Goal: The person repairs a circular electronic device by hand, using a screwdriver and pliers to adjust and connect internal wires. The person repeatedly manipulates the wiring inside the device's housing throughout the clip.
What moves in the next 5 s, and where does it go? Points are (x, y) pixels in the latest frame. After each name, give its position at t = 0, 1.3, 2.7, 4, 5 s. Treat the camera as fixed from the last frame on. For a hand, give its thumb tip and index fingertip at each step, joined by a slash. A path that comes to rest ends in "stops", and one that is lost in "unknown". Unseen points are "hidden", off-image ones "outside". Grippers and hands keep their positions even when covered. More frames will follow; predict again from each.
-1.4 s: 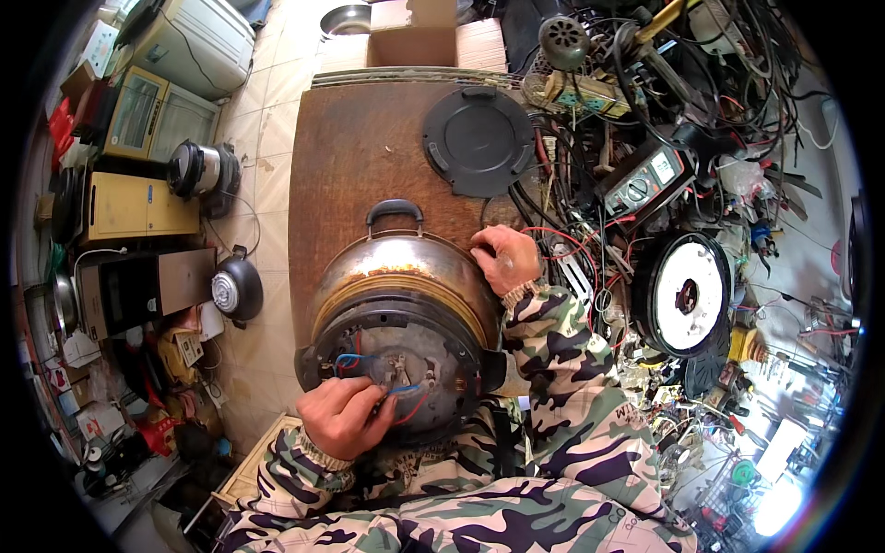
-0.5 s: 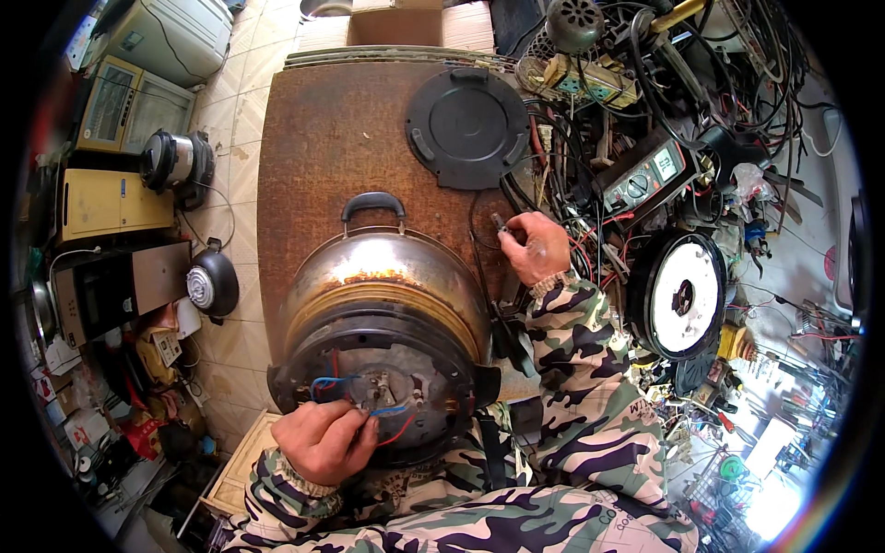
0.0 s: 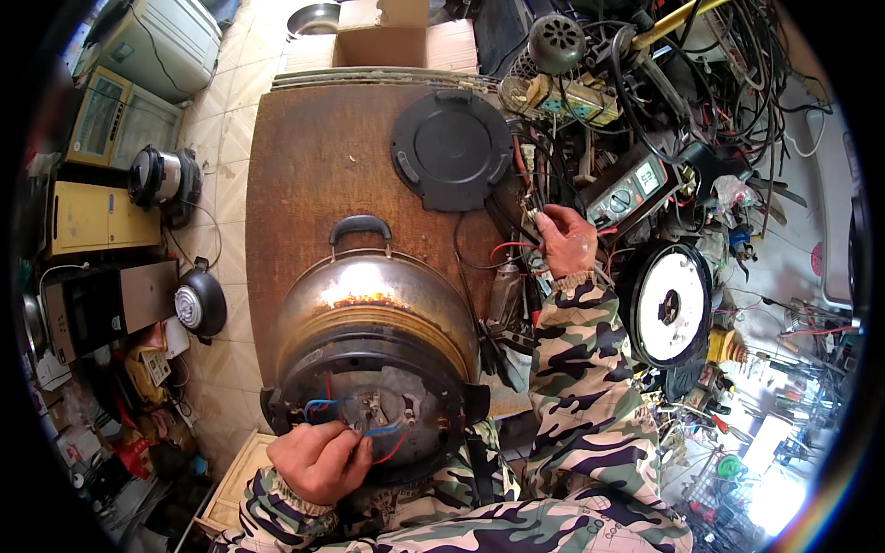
steel electric cooking pot with exposed wiring: (375, 359) (370, 352) (366, 366) (368, 365) (337, 383)
round black plastic cover: (451, 149) (321, 166) (311, 161) stops
thin black power cord with plug: (484, 256) (463, 253) stops
left hand: (363, 442)/(355, 435) (360, 436)/(355, 431) (335, 451)/(331, 440) (329, 451)/(326, 439) (361, 430)/(309, 397)
right hand: (538, 215)/(542, 211) (359, 168)/(383, 176) (449, 386)/(459, 369) (516, 311)/(518, 298) (397, 413)/(388, 405)

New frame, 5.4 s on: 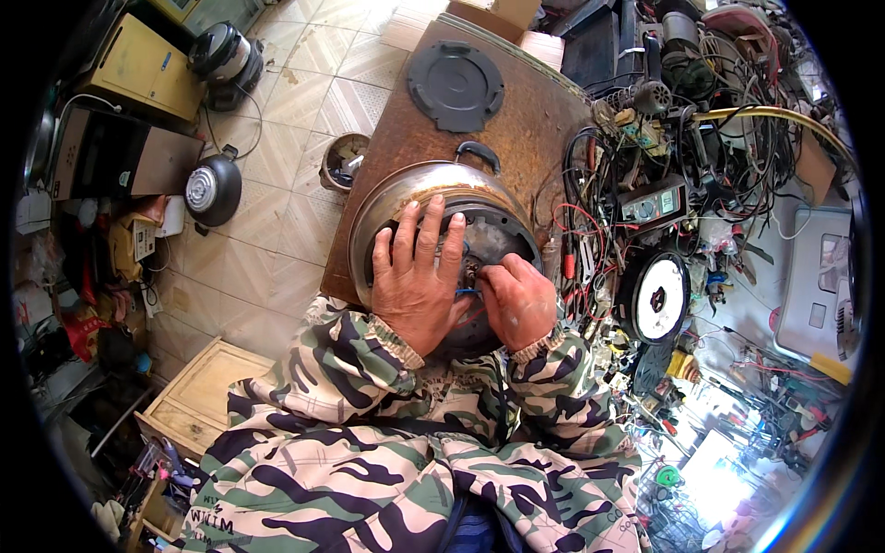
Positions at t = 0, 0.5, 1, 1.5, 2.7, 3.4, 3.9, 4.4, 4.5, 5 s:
steel electric cooking pot with exposed wiring: (445, 249) (444, 250) (443, 250) hidden (442, 249) (443, 249) (443, 249) (444, 248) (451, 248) (474, 246)
right hand: (483, 283)/(483, 275) (484, 287)/(485, 282) (483, 286)/(481, 279) (484, 292)/(484, 284) (486, 294)/(486, 284) (476, 282)/(485, 278) (478, 288)/(487, 277) (472, 279)/(485, 280) (473, 285)/(481, 285) (445, 276)/(454, 276)

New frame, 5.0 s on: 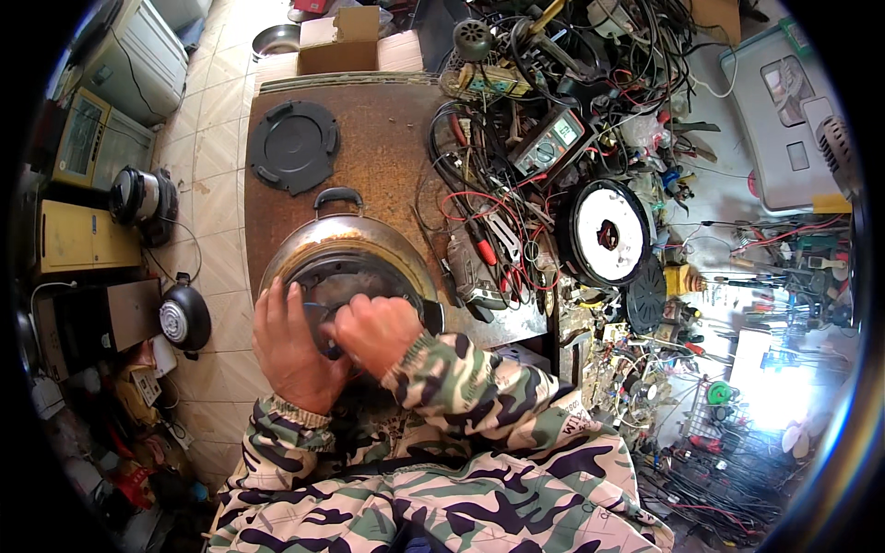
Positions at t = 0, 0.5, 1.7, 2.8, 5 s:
steel electric cooking pot with exposed wiring: (348, 293) (355, 299) (347, 309) (325, 318) (333, 313)
black-handled screwdriver: (454, 290) (454, 290) (454, 290) (384, 328) (354, 315)
left hand: (344, 342)/(294, 286) (335, 346)/(283, 286) (351, 335)/(293, 278) (365, 330)/(306, 274) (356, 323)/(300, 270)
right hand: (340, 330)/(351, 325) (475, 313)/(478, 273) (476, 304)/(487, 294) (386, 347)/(369, 318) (335, 343)/(288, 303)

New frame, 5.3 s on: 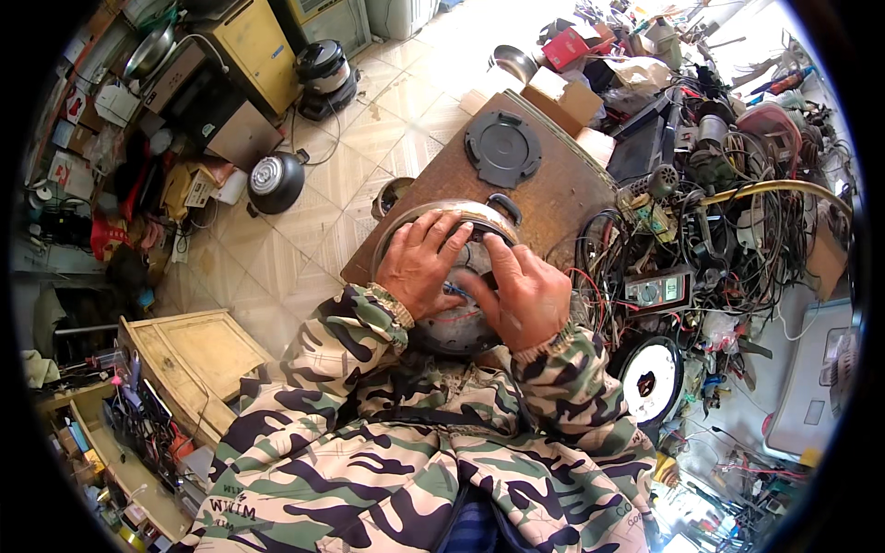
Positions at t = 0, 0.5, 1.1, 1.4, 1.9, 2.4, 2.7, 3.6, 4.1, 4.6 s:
right hand: (476, 279)/(486, 231) (475, 293)/(486, 228) (465, 297)/(484, 235) (470, 285)/(489, 228) (481, 284)/(491, 229) (474, 291)/(483, 230) (484, 285)/(493, 234) (474, 288)/(485, 236) (473, 292)/(489, 234) (474, 285)/(488, 236)

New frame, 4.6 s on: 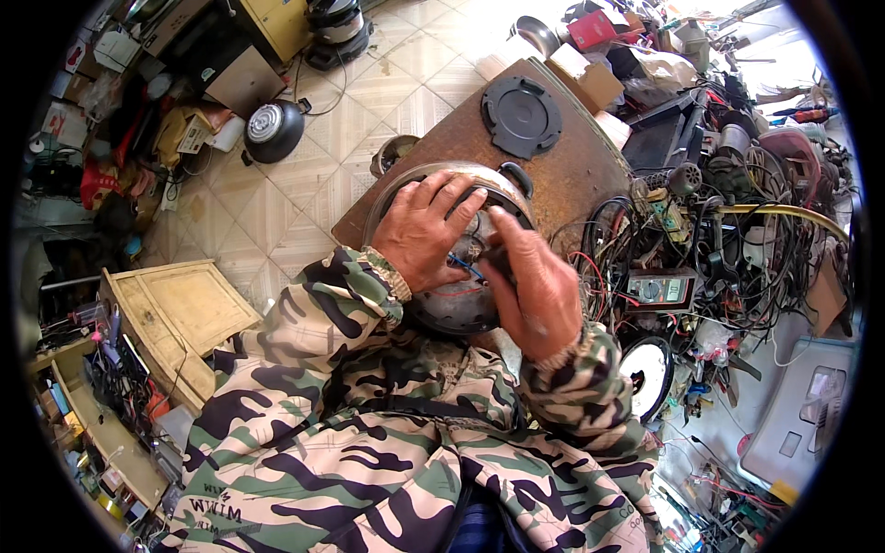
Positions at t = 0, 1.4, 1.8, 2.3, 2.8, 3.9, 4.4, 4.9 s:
steel electric cooking pot with exposed wiring: (449, 246) (448, 247) (450, 247) (449, 245) (453, 241) (478, 250) (484, 249) (476, 243)
black-handled screwdriver: (499, 259) (503, 261) (494, 262) (502, 269) (481, 246) (541, 309) hidden hidden
left hand: (462, 266)/(480, 190) (463, 266)/(478, 191) (463, 270)/(481, 191) (460, 259)/(480, 193) (459, 262)/(480, 197) (436, 240)/(467, 209) (447, 247)/(461, 230) (446, 244)/(458, 225)
right hand: (485, 262)/(509, 210) (486, 264)/(502, 219) (477, 272)/(493, 238) (485, 279)/(469, 279) (484, 251)/(482, 271) (534, 312)/(534, 322) (523, 300)/(537, 296) (519, 234)/(529, 225)

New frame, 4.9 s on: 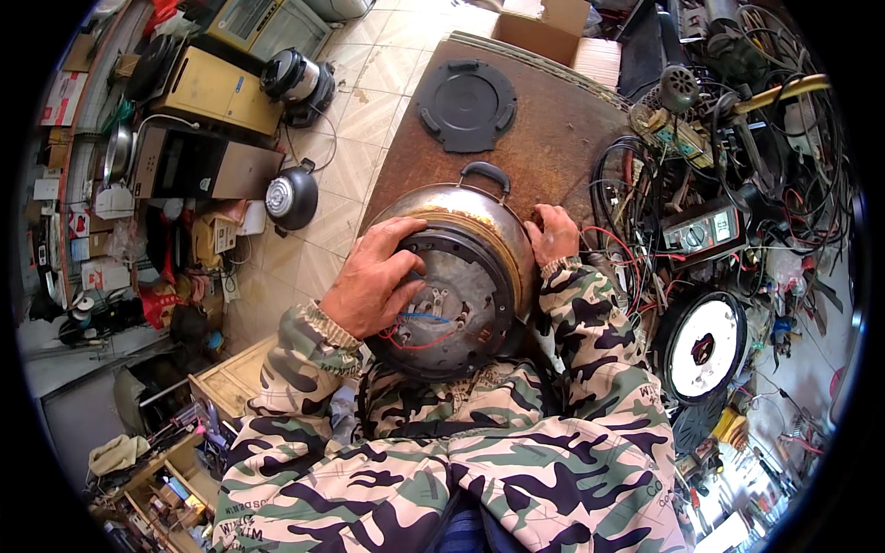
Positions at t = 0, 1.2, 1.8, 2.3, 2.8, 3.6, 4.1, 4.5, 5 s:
steel electric cooking pot with exposed wiring: (445, 276) (442, 283) (442, 278) (437, 279) (428, 280) stops
left hand: (416, 288)/(416, 269) (427, 274)/(425, 259) (435, 281)/(424, 267) (438, 273)/(428, 269) stops
right hand: (527, 224)/(536, 208) (471, 302)/(473, 289) (475, 287)/(476, 276) (464, 295)/(463, 282) (460, 293)/(462, 280) (465, 285)/(470, 282) (464, 282)/(465, 277) (461, 284)/(464, 281) (462, 275)/(463, 270)

